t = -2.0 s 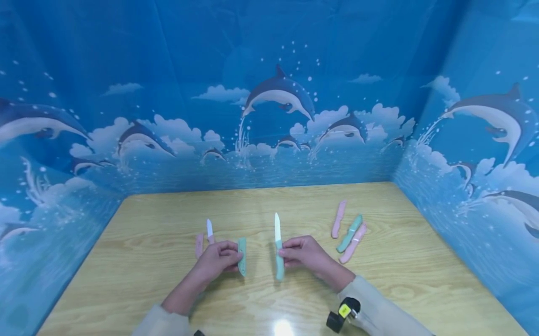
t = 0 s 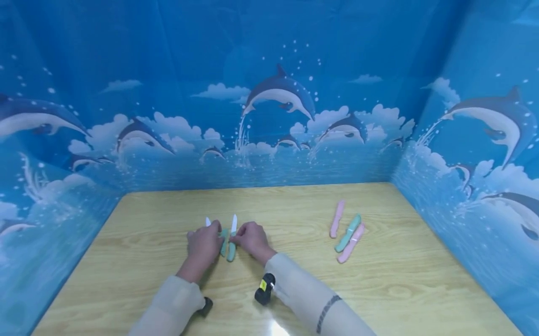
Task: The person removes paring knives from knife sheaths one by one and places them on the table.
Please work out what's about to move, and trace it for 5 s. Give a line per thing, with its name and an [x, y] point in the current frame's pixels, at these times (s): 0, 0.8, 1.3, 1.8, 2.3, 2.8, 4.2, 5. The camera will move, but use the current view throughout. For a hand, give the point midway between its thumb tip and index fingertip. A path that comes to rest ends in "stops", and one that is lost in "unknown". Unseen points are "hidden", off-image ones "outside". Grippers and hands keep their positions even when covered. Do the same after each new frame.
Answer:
left hand: [221, 236] [221, 235] [225, 235] [235, 233] [264, 229] [290, 232] [329, 234] [331, 236]
right hand: [232, 239] [236, 235] [239, 239] [259, 233] [287, 223] [309, 218] [336, 213] [338, 214]

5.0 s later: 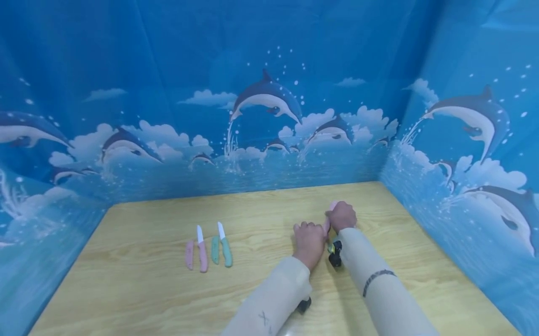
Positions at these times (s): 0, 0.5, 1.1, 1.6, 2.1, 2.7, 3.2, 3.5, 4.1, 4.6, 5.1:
pink-handled paring knife: [327, 226] [322, 226] [320, 226] [316, 216] [306, 219] [290, 231] [277, 250] [275, 254] [274, 258] [270, 263] [268, 266]
pink knife sheath: [332, 206] [330, 208] [328, 210] [326, 199] [315, 195] [295, 203] [278, 218] [278, 222] [278, 229] [272, 232] [270, 234]
left hand: [323, 237] [318, 239] [317, 239] [312, 228] [302, 234] [291, 250] [280, 252] [277, 258] [276, 264] [272, 251] [271, 250]
right hand: [329, 215] [330, 218] [326, 217] [321, 206] [308, 204] [290, 211] [274, 229] [274, 224] [275, 222] [269, 225] [268, 227]

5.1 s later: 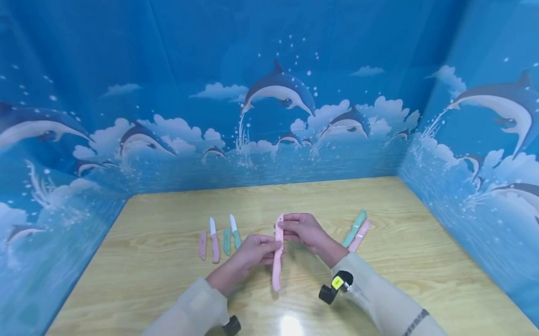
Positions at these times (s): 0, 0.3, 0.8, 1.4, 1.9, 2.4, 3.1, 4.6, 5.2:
pink-handled paring knife: [277, 260] [276, 260] [267, 252] [268, 250] [270, 248] [279, 241] [277, 240] [275, 241] [275, 244]
pink knife sheath: [280, 230] [278, 230] [266, 222] [263, 219] [256, 221] [252, 233] [248, 240] [251, 246] [254, 249]
left hand: [281, 245] [279, 243] [269, 235] [268, 231] [262, 231] [254, 236] [254, 243] stops
right hand: [278, 222] [280, 222] [280, 236] [266, 261] [271, 259] [288, 245] [288, 238] [290, 238] [283, 243]

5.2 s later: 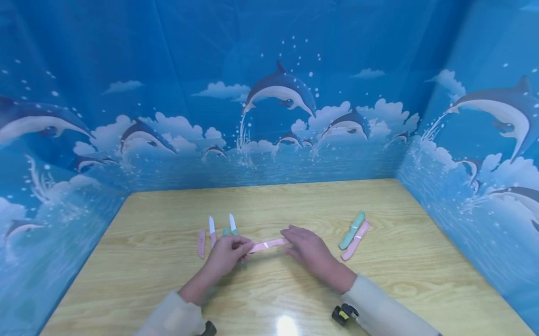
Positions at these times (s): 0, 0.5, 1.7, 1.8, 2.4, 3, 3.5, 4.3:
left hand: [251, 245] [252, 233] [252, 245] [252, 245] [252, 248] [251, 249] stops
right hand: [282, 243] [281, 244] [281, 242] [281, 242] [285, 244] [289, 246] [292, 247] [296, 246]

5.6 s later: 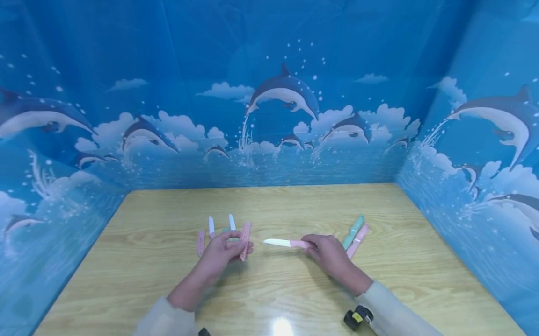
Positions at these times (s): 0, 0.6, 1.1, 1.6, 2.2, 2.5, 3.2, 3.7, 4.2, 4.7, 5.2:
pink-handled paring knife: [293, 244] [297, 239] [293, 238] [286, 245] [285, 245] [280, 240] [264, 225] [259, 226] [256, 228] [254, 232] [255, 232]
pink knife sheath: [245, 241] [247, 251] [246, 252] [248, 252] [250, 252] [247, 244] [243, 231] [245, 230] [249, 236] stops
left hand: [245, 241] [248, 248] [248, 250] [249, 249] [251, 250] [248, 243] [241, 231] [241, 227] [244, 228] stops
right hand: [302, 246] [304, 242] [297, 251] [283, 261] [282, 258] [279, 252] [264, 238] [258, 238] [256, 239] [256, 240] [261, 233]

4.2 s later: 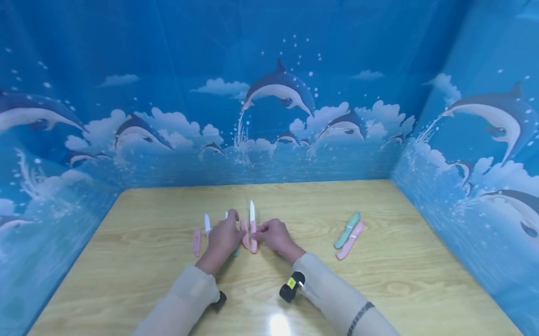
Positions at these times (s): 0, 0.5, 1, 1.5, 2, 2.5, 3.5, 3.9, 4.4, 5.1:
green paring knife with sheath: [348, 230] [348, 230] [348, 230] [348, 230] [348, 230] [348, 230] [344, 232] [345, 230] [347, 225] [336, 223]
left hand: [241, 226] [243, 230] [243, 226] [272, 217] [310, 228] [329, 240] [334, 244] [339, 245] [335, 246] [315, 237]
right hand: [253, 237] [253, 237] [257, 231] [289, 224] [331, 211] [342, 214] [344, 219] [345, 219] [346, 224] [336, 226]

